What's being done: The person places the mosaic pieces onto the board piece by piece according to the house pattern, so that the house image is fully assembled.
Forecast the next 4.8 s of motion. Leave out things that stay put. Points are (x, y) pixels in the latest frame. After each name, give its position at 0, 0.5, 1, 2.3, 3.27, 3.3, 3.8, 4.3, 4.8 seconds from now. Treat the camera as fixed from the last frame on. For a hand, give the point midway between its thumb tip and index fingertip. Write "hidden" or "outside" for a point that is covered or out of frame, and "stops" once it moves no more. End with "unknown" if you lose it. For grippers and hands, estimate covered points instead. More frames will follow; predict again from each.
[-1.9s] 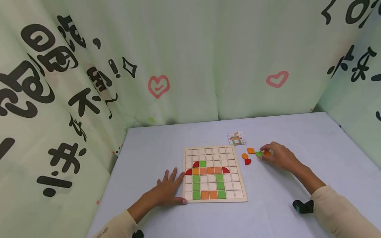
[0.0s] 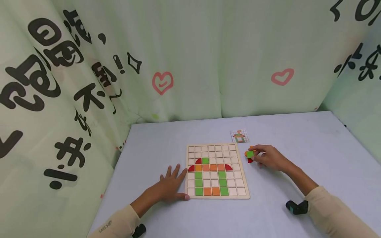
green square tile: (250, 154) (241, 156) (227, 156) (213, 160) stops
right hand: (254, 154) (245, 155) (232, 155) (218, 159) (217, 159) (217, 159) (223, 154) (250, 152) (254, 160)

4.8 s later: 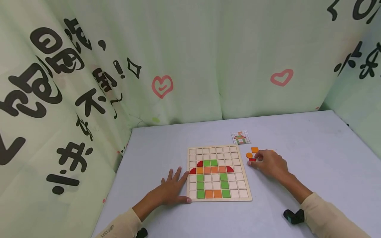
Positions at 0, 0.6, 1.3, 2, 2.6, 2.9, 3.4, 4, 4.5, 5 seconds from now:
red quarter-circle tile: (252, 160) (252, 160) (252, 159) (249, 159) (241, 161) (236, 162) (229, 165) (225, 163) (222, 162) (222, 161)
right hand: (256, 161) (256, 160) (254, 159) (252, 159) (244, 161) (239, 162) (234, 162) (230, 160) (228, 161) (226, 162)

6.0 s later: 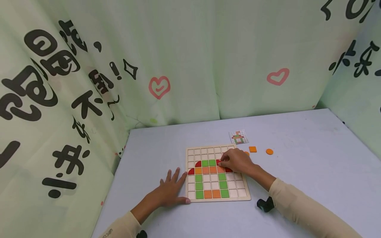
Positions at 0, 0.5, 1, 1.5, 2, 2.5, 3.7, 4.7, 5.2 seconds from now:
orange square tile: (252, 149) (252, 149) (252, 149) (252, 149) (253, 149) (250, 150) (227, 156) (215, 156) (211, 155)
right hand: (224, 162) (231, 162) (251, 151) (256, 148) (256, 149) (253, 150) (231, 156) (219, 155) (217, 154)

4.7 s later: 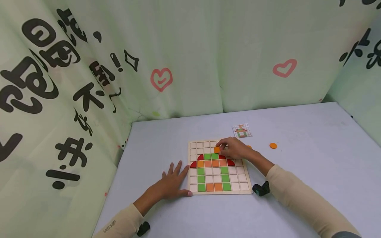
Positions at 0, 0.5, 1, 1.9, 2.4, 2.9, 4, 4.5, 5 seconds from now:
orange round tile: (249, 147) (249, 147) (249, 147) (249, 147) (248, 148) (248, 148) (245, 149) (239, 148) (232, 147)
right hand: (222, 149) (219, 149) (219, 149) (247, 142) (252, 147) (251, 148) (247, 150) (241, 149) (235, 147)

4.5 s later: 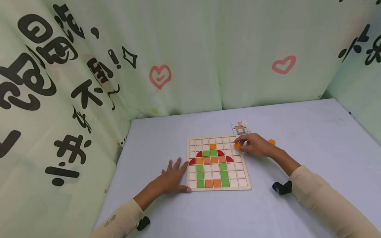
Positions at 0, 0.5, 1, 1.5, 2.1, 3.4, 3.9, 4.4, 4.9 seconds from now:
orange round tile: (238, 145) (231, 144) (225, 144) (218, 141) (214, 141) stops
right hand: (240, 146) (234, 144) (229, 143) (222, 141) (217, 140) (230, 139) (261, 135) (276, 141) (274, 143)

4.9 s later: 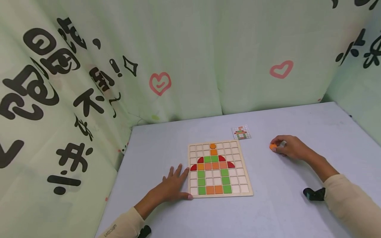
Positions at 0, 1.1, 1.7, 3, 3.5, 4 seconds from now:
orange round tile: (273, 147) (263, 145) (248, 148) (223, 145) (220, 145) (220, 145)
right hand: (275, 147) (266, 146) (251, 148) (228, 145) (224, 144) (224, 144)

